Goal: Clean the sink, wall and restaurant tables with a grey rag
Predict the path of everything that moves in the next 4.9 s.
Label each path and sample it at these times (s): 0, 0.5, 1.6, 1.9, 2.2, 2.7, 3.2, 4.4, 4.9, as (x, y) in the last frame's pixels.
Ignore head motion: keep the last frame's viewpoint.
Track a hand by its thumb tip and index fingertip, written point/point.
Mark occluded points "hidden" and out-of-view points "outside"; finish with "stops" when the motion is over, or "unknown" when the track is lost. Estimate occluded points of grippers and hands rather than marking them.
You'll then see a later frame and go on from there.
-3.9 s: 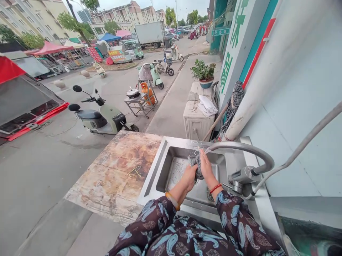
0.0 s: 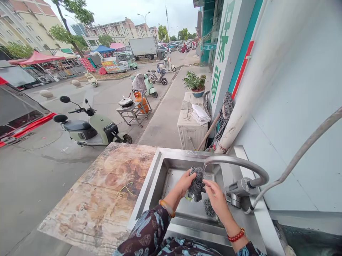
grey rag: (196, 183) (191, 182) (192, 185) (192, 184) (193, 183) (197, 180) (198, 186) (194, 196) (199, 188)
left hand: (199, 173)/(198, 173) (190, 172)/(189, 171) (190, 173)/(190, 172) (191, 172)/(190, 171) (192, 171)/(191, 171) (198, 170)/(198, 170) (192, 164)/(192, 166) (196, 181)/(203, 179) (199, 190)/(200, 184)
right hand: (206, 188)/(201, 183) (217, 189)/(215, 188) (225, 194)/(225, 196) (224, 194)/(227, 199) (225, 195)/(226, 198) (219, 197)/(217, 197) (211, 183)/(212, 178) (192, 198)/(192, 192) (190, 200)/(190, 194)

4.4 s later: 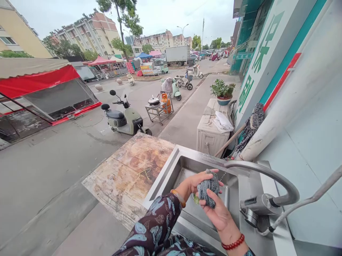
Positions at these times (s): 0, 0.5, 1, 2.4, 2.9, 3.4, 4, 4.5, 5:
grey rag: (208, 190) (212, 187) (208, 187) (198, 188) (203, 189) (196, 195) (191, 188) (187, 187) (194, 206)
left hand: (212, 177)/(219, 178) (212, 189)/(215, 183) (209, 181)/(207, 174) (203, 179)/(203, 178) (197, 171)/(201, 168) (200, 179)/(200, 181) (191, 184)/(193, 183) (182, 178)/(183, 170) (169, 184)/(170, 178)
right hand: (207, 189)/(207, 186) (202, 195)/(203, 191) (203, 192)/(207, 183) (199, 200)/(202, 180) (204, 190)/(198, 187) (197, 196)/(193, 193) (188, 198)/(188, 190) (187, 184)/(183, 185) (196, 212)/(196, 199)

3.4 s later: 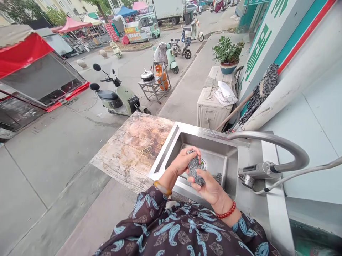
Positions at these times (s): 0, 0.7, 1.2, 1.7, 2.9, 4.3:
grey rag: (194, 168) (191, 161) (187, 160) (194, 176) (161, 161) (167, 139)
left hand: (199, 153)/(199, 155) (190, 158)/(192, 157) (180, 154)/(181, 145) (168, 159)/(169, 154) (155, 153)/(155, 151) (165, 157)/(164, 151)
right hand: (195, 169)/(192, 167) (188, 170)/(187, 162) (186, 158)/(182, 159) (196, 180)/(196, 170) (158, 165)/(153, 163) (163, 148)/(160, 144)

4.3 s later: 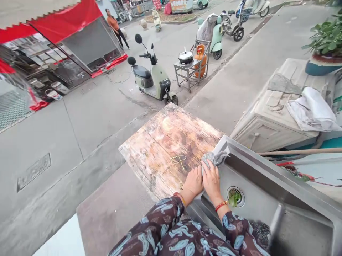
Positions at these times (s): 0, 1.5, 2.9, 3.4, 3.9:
grey rag: (214, 159) (141, 217) (152, 156) (165, 180) (189, 226)
left hand: (205, 180)/(202, 168) (140, 216)/(141, 207) (146, 158)/(149, 156) unknown
right hand: (207, 170)/(202, 161) (150, 229)/(155, 210) (161, 196)/(162, 194) outside outside

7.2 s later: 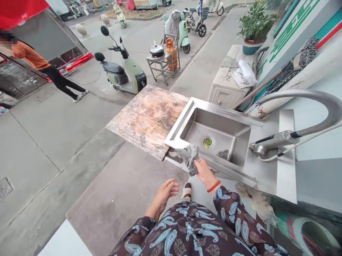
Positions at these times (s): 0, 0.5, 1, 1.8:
grey rag: (188, 156) (213, 176) (294, 179) outside
left hand: (174, 181)/(174, 180) (196, 185)/(194, 182) (236, 192)/(231, 186) outside/(341, 193)
right hand: (189, 159)/(189, 157) (220, 185)/(211, 173) (304, 189)/(304, 175) (340, 235)/outside

